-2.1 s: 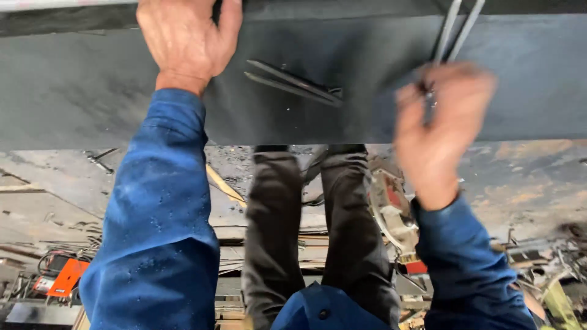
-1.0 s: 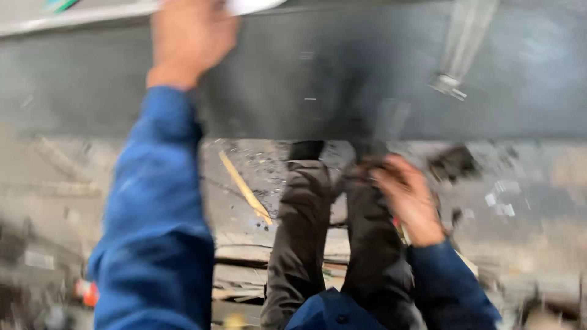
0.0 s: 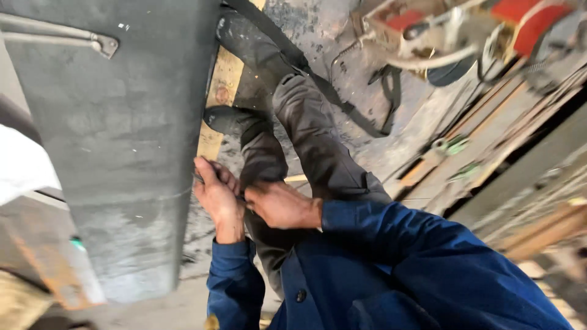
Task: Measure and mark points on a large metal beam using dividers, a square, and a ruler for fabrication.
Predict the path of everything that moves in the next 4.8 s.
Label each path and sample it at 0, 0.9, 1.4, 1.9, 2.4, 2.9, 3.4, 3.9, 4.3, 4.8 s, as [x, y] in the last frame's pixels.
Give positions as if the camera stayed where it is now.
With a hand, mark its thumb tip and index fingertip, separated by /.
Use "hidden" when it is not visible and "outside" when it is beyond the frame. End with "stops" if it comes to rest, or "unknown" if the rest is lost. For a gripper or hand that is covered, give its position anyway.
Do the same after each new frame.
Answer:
dark steel dividers: [225, 188] [326, 196] [328, 185] [326, 184] [332, 184] [341, 180] [351, 182] [373, 205] outside hidden
long-nose pliers: hidden hidden hidden hidden hidden [463, 56] [481, 94] [414, 211] outside outside
left hand: [192, 163]/[215, 174] [337, 177]/[335, 193] [341, 175]/[346, 193] [342, 175]/[341, 192] [346, 174]/[348, 189] [358, 172]/[356, 185] [367, 176]/[363, 184] [386, 210]/[380, 200] outside unknown
right hand: [250, 209]/[248, 202] [441, 100]/[439, 95] [400, 52]/[394, 51] [403, 53]/[395, 43] [398, 50]/[398, 46] [458, 74]/[462, 68] [482, 108]/[483, 112] [429, 229]/[416, 215] outside outside

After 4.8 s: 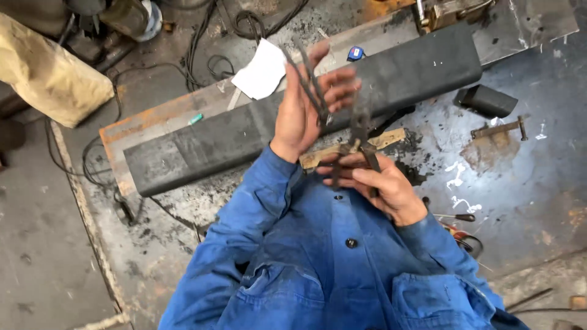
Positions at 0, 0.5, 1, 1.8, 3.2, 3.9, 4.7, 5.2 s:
dark steel dividers: [309, 84] [308, 66] [312, 81] [306, 114] [283, 130] [298, 142] [294, 97] [295, 86]
long-nose pliers: [358, 142] [343, 131] [339, 134] [322, 155] [323, 159] [322, 152] [333, 144] [340, 143]
left hand: [285, 69]/[324, 48] [266, 65]/[331, 33] [263, 59]/[322, 43] [269, 84]/[332, 115] [286, 137]/[271, 118] [290, 133]/[301, 150] [257, 80]/[297, 82] [278, 48]/[299, 89]
right hand: [356, 174]/[335, 161] [362, 175]/[333, 163] [353, 168]/[348, 180] [331, 176]/[330, 191] [340, 177]/[317, 182] [334, 173]/[325, 179] [349, 166]/[327, 185] [355, 166]/[330, 185]

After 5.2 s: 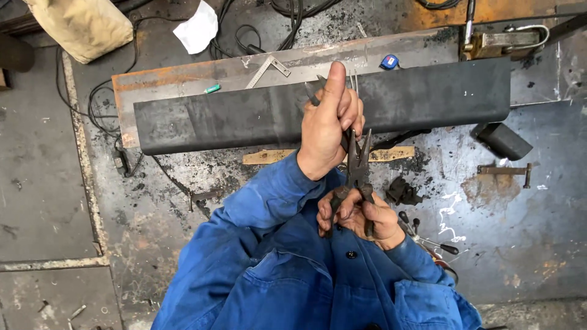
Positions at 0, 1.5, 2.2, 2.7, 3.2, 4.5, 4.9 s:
dark steel dividers: [332, 115] [258, 89] [319, 107] [335, 134] [328, 133] [296, 102] [295, 101]
long-nose pliers: [358, 174] [319, 135] [327, 98] stops
left hand: [326, 73]/[335, 119] [245, 73]/[262, 84] [279, 67]/[277, 69] unknown
right hand: [369, 207]/[340, 218] [307, 129]/[316, 129] [318, 107]/[317, 109] [336, 137]/[334, 138] [327, 135]/[328, 135] [300, 108]/[299, 108] [301, 109]/[299, 109]

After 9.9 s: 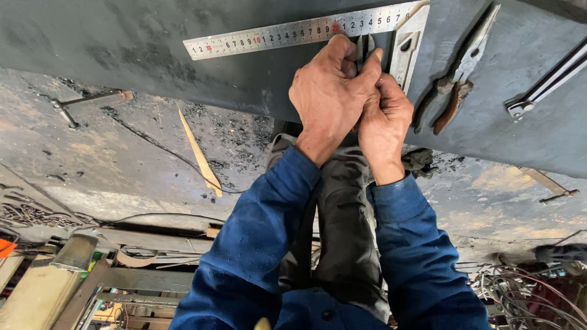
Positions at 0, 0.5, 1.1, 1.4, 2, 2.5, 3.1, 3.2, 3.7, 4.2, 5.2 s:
dark steel dividers: [366, 59] [365, 59] [365, 57] [365, 58] [366, 58] [368, 61] [367, 59] [366, 59] [365, 58] [364, 59] [368, 103]
left hand: [375, 59]/[353, 71] [377, 58]/[351, 69] [376, 57]/[352, 68] [375, 58]/[351, 67] [373, 57]/[351, 64] [360, 52]/[352, 57] [361, 49]/[350, 60] [361, 49]/[350, 62] [362, 46]/[348, 61] [362, 47]/[347, 60] [360, 70]/[360, 69]
right hand: [368, 86]/[360, 88] [371, 88]/[361, 88] [371, 87]/[362, 89] [370, 87]/[361, 87] [368, 83]/[360, 80] [369, 80]/[360, 75] [367, 83]/[361, 74] [367, 83]/[361, 76] [367, 83]/[361, 77] [367, 83]/[361, 75] [388, 115]/[366, 115]

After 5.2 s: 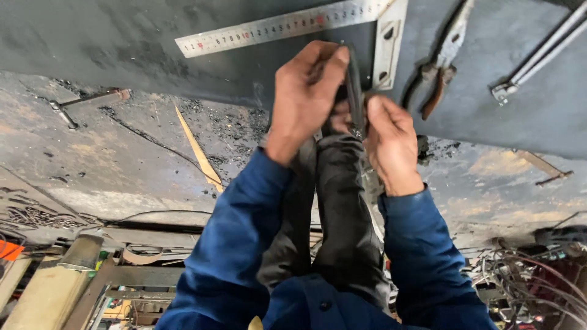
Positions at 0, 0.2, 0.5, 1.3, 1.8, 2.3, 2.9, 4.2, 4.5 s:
dark steel dividers: [354, 90] [350, 103] [357, 120] [355, 174] [410, 174] [440, 150] [379, 121] [397, 82] [398, 94]
long-nose pliers: [444, 60] [444, 60] [444, 60] [444, 60] [444, 60] [444, 60] [444, 60] [413, 137] [412, 132]
left hand: [343, 57]/[344, 56] [329, 65]/[337, 54] [324, 99]/[333, 98] [311, 187]/[316, 180] [405, 159]/[397, 149] [440, 139]/[428, 142] [353, 112]/[353, 120] [387, 73]/[390, 83] [382, 83]/[380, 91]
right hand: [374, 100]/[354, 101] [383, 145]/[370, 133] [378, 159]/[378, 151] [391, 174]/[392, 172] [423, 197]/[413, 202] [454, 193]/[461, 181] [423, 108]/[479, 87] [450, 169]/[435, 134] [441, 149]/[440, 138]

